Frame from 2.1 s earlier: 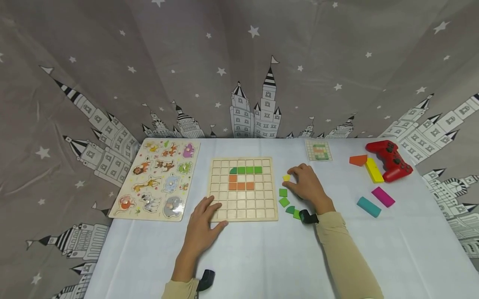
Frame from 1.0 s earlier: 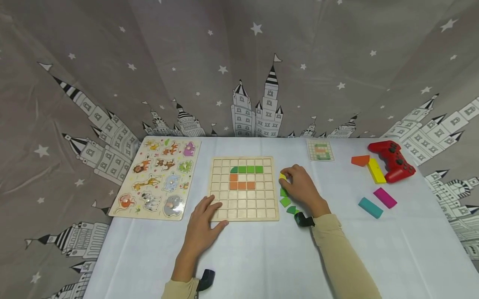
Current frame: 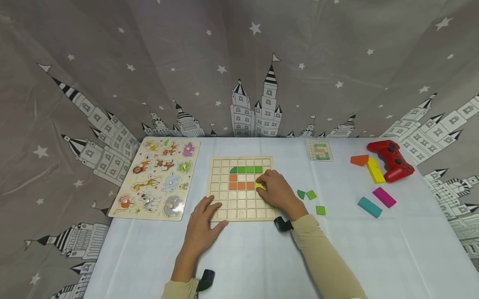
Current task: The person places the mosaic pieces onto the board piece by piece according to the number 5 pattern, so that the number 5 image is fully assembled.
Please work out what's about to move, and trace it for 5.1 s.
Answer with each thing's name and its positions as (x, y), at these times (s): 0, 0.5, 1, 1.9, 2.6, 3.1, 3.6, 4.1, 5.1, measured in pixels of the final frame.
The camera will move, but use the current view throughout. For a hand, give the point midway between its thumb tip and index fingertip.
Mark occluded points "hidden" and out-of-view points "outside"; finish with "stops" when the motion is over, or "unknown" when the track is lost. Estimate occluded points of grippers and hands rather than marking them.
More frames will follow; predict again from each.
light green square tile: (320, 210) (320, 210) (320, 210) (320, 211) (318, 210) (299, 204) (265, 195) (260, 194) (260, 195)
right hand: (247, 185) (248, 185) (279, 191) (312, 212) (311, 212) (291, 206) (258, 196) (253, 194) (255, 193)

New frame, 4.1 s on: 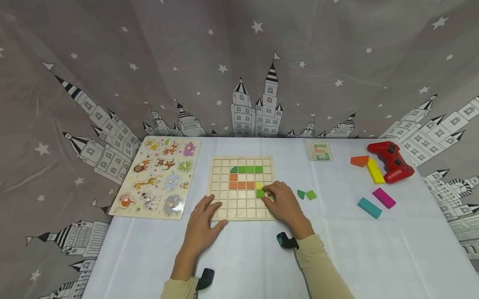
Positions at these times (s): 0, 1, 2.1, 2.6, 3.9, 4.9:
light green square tile: (311, 194) (311, 194) (313, 194) (306, 192) (261, 202) (260, 203)
right hand: (254, 194) (256, 193) (307, 195) (299, 193) (253, 203) (260, 201)

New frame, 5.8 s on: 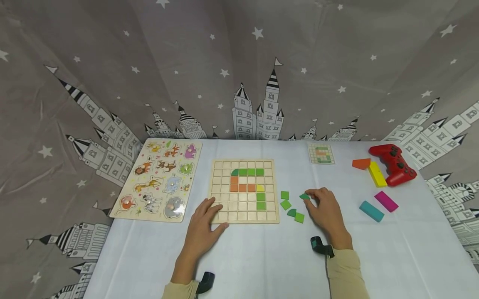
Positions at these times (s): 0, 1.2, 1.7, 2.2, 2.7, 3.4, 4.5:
dark green quarter-circle tile: (305, 197) (266, 214) (261, 216) stops
right hand: (296, 197) (256, 213) (251, 215) (251, 216) (251, 216) (289, 216) (287, 216)

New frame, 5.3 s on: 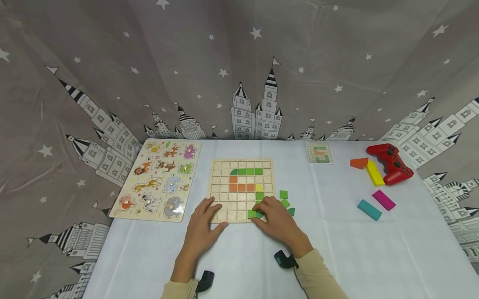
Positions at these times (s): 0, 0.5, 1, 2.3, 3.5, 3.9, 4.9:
light green square tile: (284, 194) (284, 194) (284, 194) (284, 194) (275, 199) (252, 209) (242, 214)
right hand: (244, 215) (243, 216) (244, 215) (279, 195) (267, 199) (246, 211) (235, 215)

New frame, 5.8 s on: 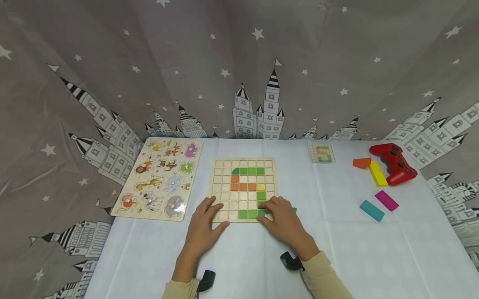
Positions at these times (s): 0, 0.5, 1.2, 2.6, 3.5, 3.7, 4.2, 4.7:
dark green quarter-circle tile: (295, 210) (292, 211) (297, 205) (238, 214) (234, 213) stops
right hand: (250, 213) (285, 212) (288, 207) (231, 214) (227, 213) (226, 213) (226, 214) (236, 209)

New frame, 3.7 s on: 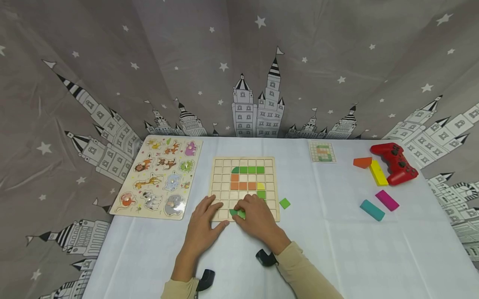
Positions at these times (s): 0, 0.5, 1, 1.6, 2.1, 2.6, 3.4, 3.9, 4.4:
light green square tile: (284, 203) (284, 203) (284, 203) (284, 203) (285, 200) (286, 199) (264, 202) (237, 205) (233, 203)
right hand: (226, 213) (226, 213) (235, 208) (277, 203) (278, 202) (280, 201) (257, 202) (229, 205) (226, 203)

